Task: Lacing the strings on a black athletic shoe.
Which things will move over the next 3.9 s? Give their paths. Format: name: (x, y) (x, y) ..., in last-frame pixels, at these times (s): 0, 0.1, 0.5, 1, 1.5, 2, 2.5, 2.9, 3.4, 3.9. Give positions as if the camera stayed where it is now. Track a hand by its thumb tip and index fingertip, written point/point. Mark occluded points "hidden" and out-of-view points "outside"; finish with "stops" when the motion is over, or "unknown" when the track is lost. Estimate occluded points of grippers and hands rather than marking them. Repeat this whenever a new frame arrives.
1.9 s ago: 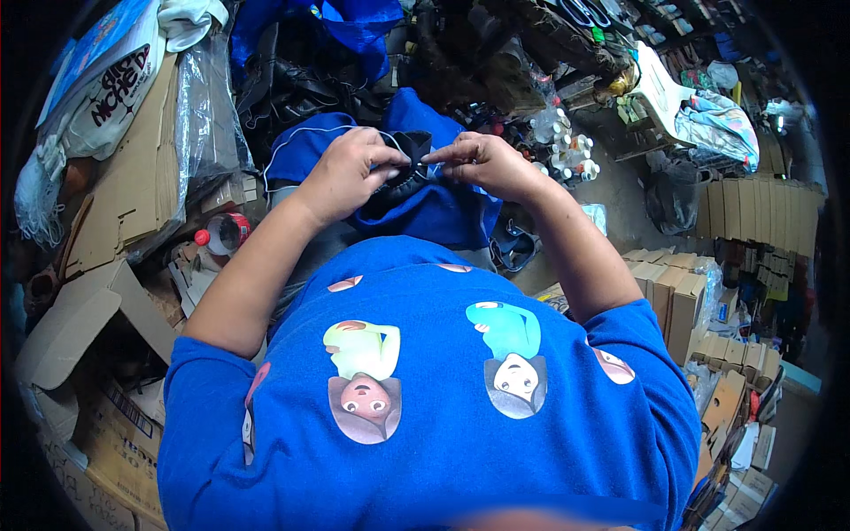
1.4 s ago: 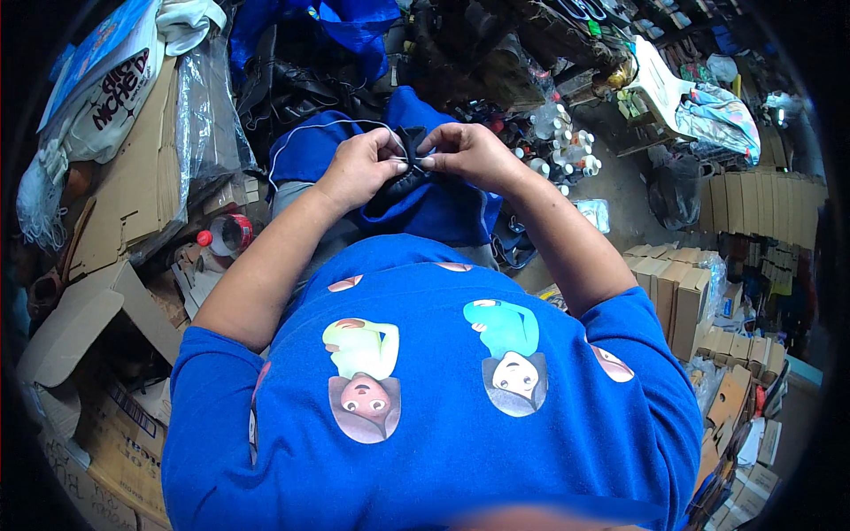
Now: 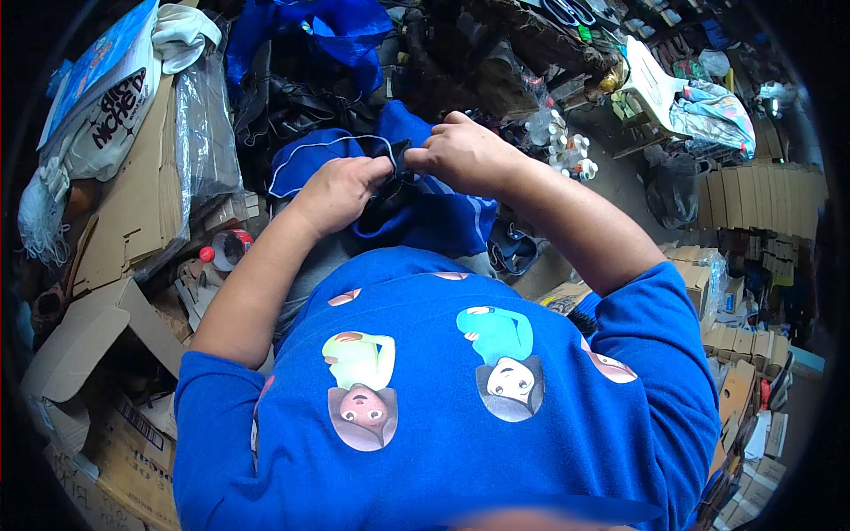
white shoelace: (392, 155) (389, 158) (390, 170) (394, 169) (394, 170) (394, 166) (396, 169) (389, 168) (407, 165) (409, 168)
left hand: (378, 180)/(383, 173) (369, 187)/(376, 180) (355, 183)/(354, 177) (334, 186)/(336, 178) (343, 204)/(343, 214) unknown
right hand: (433, 170)/(428, 166) (436, 170)/(429, 166) (501, 66)/(484, 68) (419, 156)/(432, 153) (460, 166)/(442, 169) (588, 174)/(584, 159) (421, 171)/(431, 175) (445, 150)/(438, 152) (434, 152)/(425, 146) (437, 176)/(423, 166)

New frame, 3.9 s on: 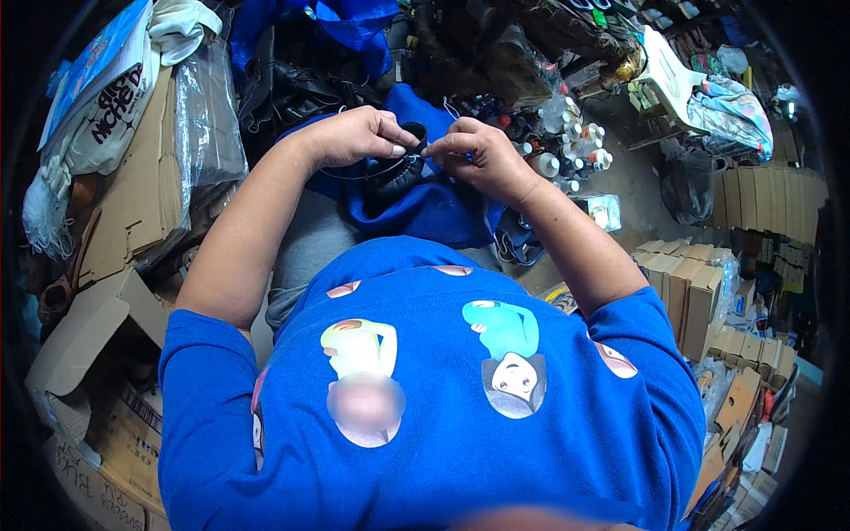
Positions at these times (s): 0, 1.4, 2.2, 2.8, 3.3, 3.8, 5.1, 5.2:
white shoelace: (413, 155) (395, 156) (403, 152) (410, 165) (408, 166) (415, 164) stops
left hand: (400, 157)/(414, 146) (351, 167)/(352, 144) (258, 141)/(262, 137) (391, 203)/(399, 182) (406, 146)/(410, 128) (417, 149)/(409, 136) (400, 155)/(425, 149) (401, 155)/(426, 149)
right hand: (442, 164)/(428, 153) (433, 156)/(434, 152) (526, 147)/(520, 145) (420, 151)/(428, 161) (415, 170)/(427, 176) (459, 177)/(473, 193) (452, 174)/(436, 164) (451, 175)/(434, 166)

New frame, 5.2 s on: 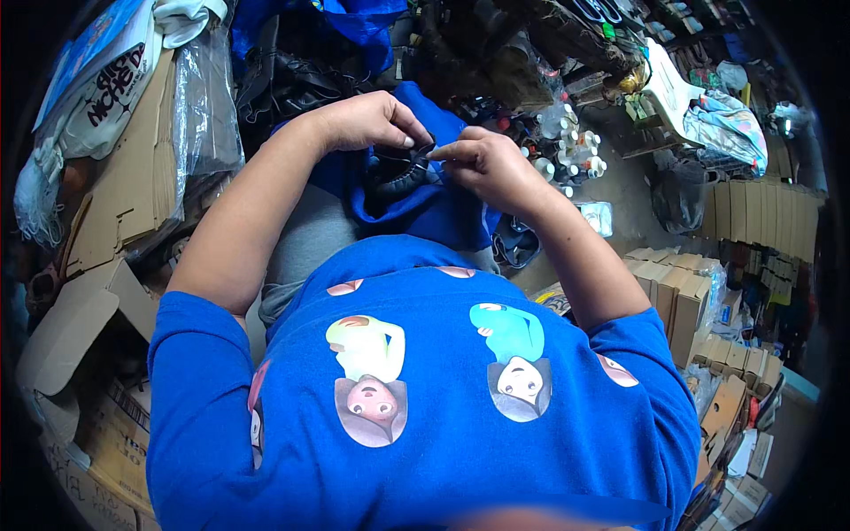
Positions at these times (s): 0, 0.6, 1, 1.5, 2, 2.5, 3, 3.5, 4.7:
white shoelace: (420, 163) (417, 155) (419, 156) (390, 150) (402, 150) (404, 148) (410, 151) (412, 154) (404, 142)
left hand: (404, 148)/(428, 144) (410, 147)/(426, 137) (408, 140)/(421, 126) (354, 157)/(362, 149) (380, 157)/(396, 148) (387, 159)/(398, 150) (390, 159)/(405, 144) (403, 160)/(404, 145) (390, 155)/(392, 152)
right hand: (453, 170)/(436, 161) (444, 160)/(430, 149) (437, 159)/(424, 148) (443, 180)/(423, 161) (448, 156)/(428, 149) (449, 158)/(428, 150) (444, 171)/(425, 152) (420, 159)/(418, 150) (441, 157)/(439, 153)

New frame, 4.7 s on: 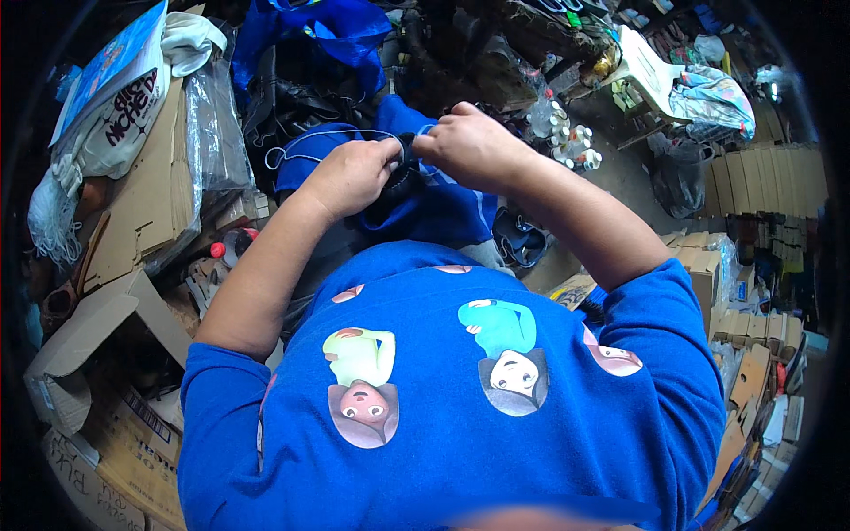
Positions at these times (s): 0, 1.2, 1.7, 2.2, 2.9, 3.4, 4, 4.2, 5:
white shoelace: (401, 149) (388, 158) (403, 146) (410, 155) (395, 152) (418, 152) (417, 164) (406, 171) (399, 166)
left hand: (389, 161)/(391, 159) (69, 212)/(64, 215) (388, 155)/(392, 127) (388, 156)/(389, 146) (390, 156)/(393, 127) (407, 158)/(411, 150) (401, 165)/(422, 154) (404, 166)/(420, 157) (348, 196)/(347, 189)
right hand: (436, 159)/(434, 155) (623, 169)/(624, 164) (444, 129)/(442, 126) (425, 145)/(429, 149) (464, 138)/(461, 132) (440, 149)/(431, 141) (446, 171)/(433, 165) (443, 155)/(429, 155) (445, 138)/(457, 135)

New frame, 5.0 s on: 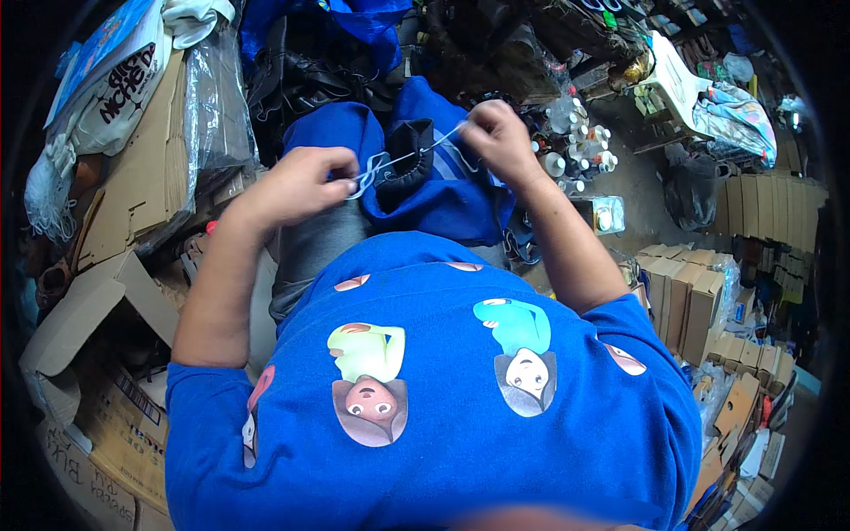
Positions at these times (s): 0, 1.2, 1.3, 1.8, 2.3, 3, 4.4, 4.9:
white shoelace: (405, 157) (400, 133) (400, 141) (381, 148) (431, 172) (429, 163) (435, 161) (430, 154)
left hand: (348, 187)/(348, 179) (398, 197)/(406, 168) (396, 197)/(404, 171) (263, 94)/(267, 66) (416, 136)/(415, 125) (404, 150)/(431, 140) (425, 150)/(442, 142) (422, 148)/(439, 139)
right hand: (458, 130)/(471, 127) (420, 143)/(423, 124) (423, 146)/(441, 145) (425, 159)/(443, 170) (495, 164)/(509, 182) (464, 165)/(451, 156) (461, 166)/(447, 155) (445, 167)/(436, 153)

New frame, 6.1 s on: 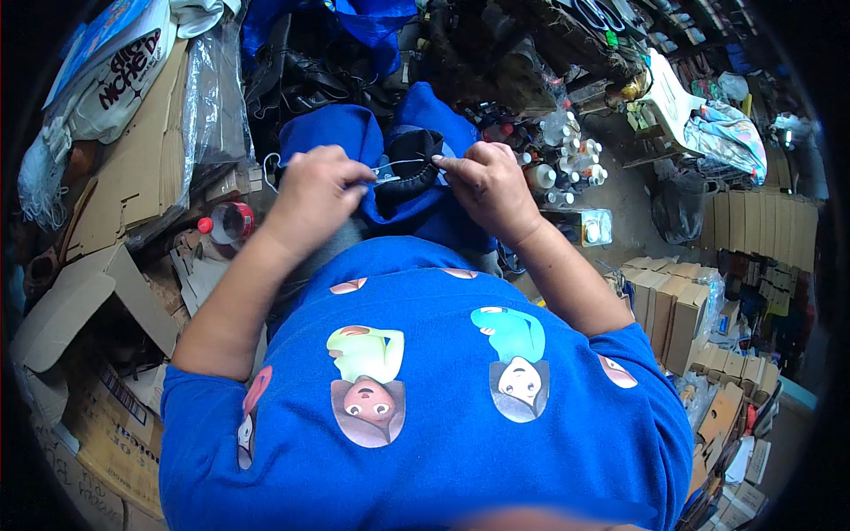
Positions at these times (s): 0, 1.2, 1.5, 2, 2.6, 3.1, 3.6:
white shoelace: (402, 162) (420, 153) (420, 155) (423, 154) (424, 149) (433, 151) (408, 154)
left hand: (356, 189)/(365, 177) (402, 161)/(412, 153) (394, 161)/(412, 150) (410, 160)/(414, 148) (397, 156)/(397, 149) (406, 155)/(407, 151) (283, 179)/(301, 167)
right hand: (455, 179)/(440, 162) (459, 166)/(440, 155) (457, 172)/(439, 154) (440, 165)/(432, 151) (462, 172)/(465, 162) (474, 141)/(475, 134) (502, 150)/(497, 146)

